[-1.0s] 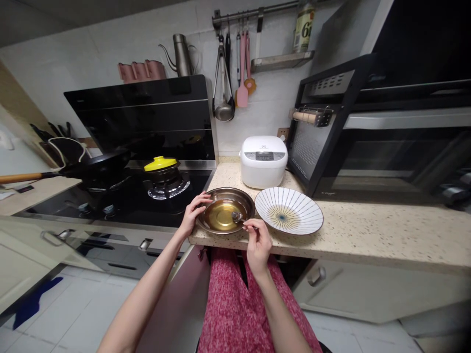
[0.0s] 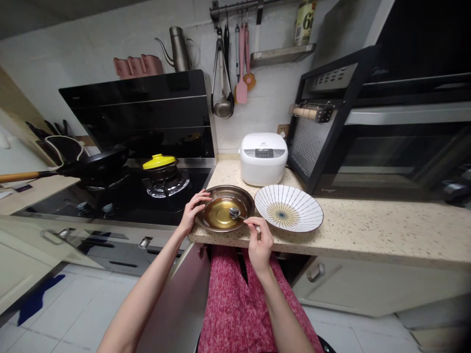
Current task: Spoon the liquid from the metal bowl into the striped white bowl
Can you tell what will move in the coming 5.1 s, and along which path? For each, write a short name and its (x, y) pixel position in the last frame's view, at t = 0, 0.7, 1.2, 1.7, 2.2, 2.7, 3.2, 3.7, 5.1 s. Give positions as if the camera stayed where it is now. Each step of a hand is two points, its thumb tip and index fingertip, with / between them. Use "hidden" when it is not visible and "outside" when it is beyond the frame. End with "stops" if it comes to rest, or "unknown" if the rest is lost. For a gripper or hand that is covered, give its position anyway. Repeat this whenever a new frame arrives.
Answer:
small metal spoon: (241, 219) (239, 217) (240, 217) (239, 217) (246, 216) (260, 213) (274, 213) (277, 213) (237, 219)
right hand: (252, 224)/(245, 225) (249, 223)/(242, 225) (251, 224)/(244, 226) (250, 223)/(243, 225) (258, 225)/(251, 226) (274, 224)/(268, 224) (286, 223)/(279, 222) (280, 228)/(272, 225) (248, 224)/(242, 226)

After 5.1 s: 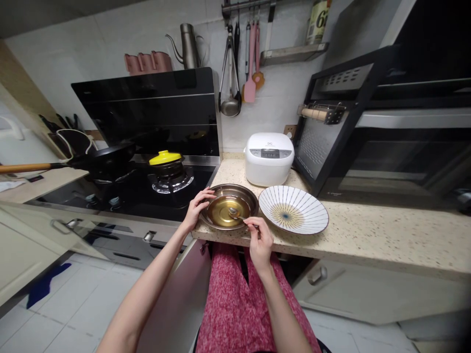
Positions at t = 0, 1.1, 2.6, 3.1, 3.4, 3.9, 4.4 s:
small metal spoon: (241, 218) (271, 214) (246, 219) (240, 220) (240, 218) (244, 219) (260, 216)
right hand: (252, 224)/(245, 225) (287, 230)/(281, 228) (253, 226)/(247, 228) (250, 224)/(243, 226) (250, 225)/(244, 226) (255, 228)/(249, 230) (273, 227)/(267, 228)

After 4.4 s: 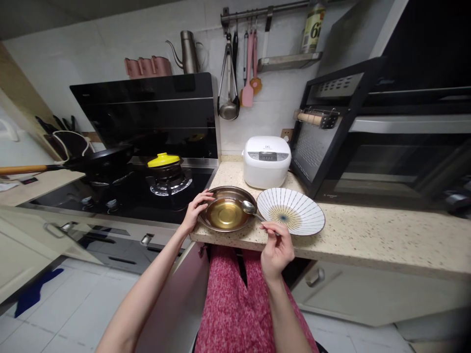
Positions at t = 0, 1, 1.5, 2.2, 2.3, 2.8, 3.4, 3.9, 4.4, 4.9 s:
small metal spoon: (258, 218) (281, 212) (280, 215) (265, 216) (254, 216) (239, 223) (237, 222) (242, 221) (249, 217) (254, 204)
right hand: (271, 229)/(265, 229) (286, 227)/(279, 225) (284, 226)/(279, 222) (281, 228)/(279, 226) (268, 228)/(264, 226) (249, 227)/(243, 227) (247, 227)/(242, 228) (252, 230)/(247, 230) (260, 227)/(255, 226) (264, 212)/(258, 211)

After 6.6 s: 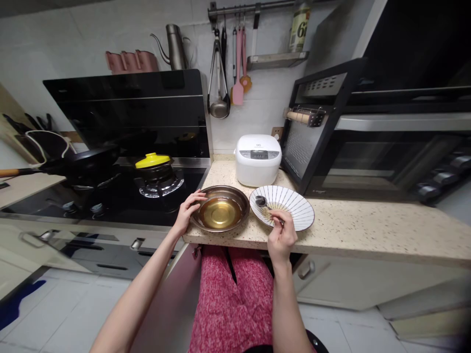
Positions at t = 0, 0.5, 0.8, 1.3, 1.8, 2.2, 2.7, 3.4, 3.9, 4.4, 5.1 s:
small metal spoon: (269, 209) (258, 212) (239, 216) (236, 220) (238, 215) (243, 214) (263, 211) (266, 210) (256, 212) (239, 216) (236, 217)
right hand: (276, 219)/(270, 214) (272, 225)/(266, 221) (246, 224)/(240, 223) (244, 221)/(239, 223) (251, 220)/(246, 221) (258, 221)/(253, 222) (277, 223)/(273, 222) (270, 223)/(264, 218) (271, 224)/(266, 222) (247, 222)/(241, 222) (251, 219)/(246, 220)

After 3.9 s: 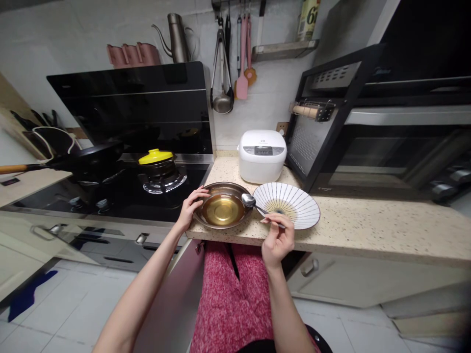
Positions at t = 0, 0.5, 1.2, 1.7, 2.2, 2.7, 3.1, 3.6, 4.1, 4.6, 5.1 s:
small metal spoon: (260, 210) (243, 214) (240, 214) (249, 212) (271, 210) (271, 209) (272, 209) (250, 213) (243, 216) (239, 215) (244, 213)
right hand: (275, 222)/(270, 219) (251, 219)/(245, 219) (255, 216)/(250, 217) (270, 219)/(265, 220) (289, 221)/(285, 220) (278, 223)/(273, 217) (280, 224)/(275, 218) (264, 223)/(259, 221) (251, 218)/(245, 218) (252, 217)/(246, 218) (260, 218)/(255, 219)

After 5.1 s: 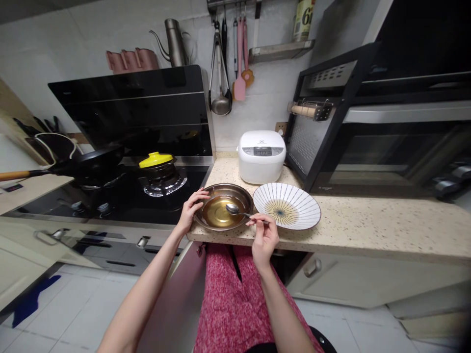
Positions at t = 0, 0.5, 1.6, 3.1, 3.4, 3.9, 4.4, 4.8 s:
small metal spoon: (244, 214) (257, 212) (270, 209) (240, 216) (240, 215) (250, 211) (272, 209) (277, 209)
right hand: (260, 219)/(255, 220) (275, 221)/(271, 221) (275, 226)/(269, 220) (252, 217)/(247, 217) (255, 217)/(250, 217) (268, 219)/(263, 220) (290, 220)/(286, 220) (281, 224)/(275, 217)

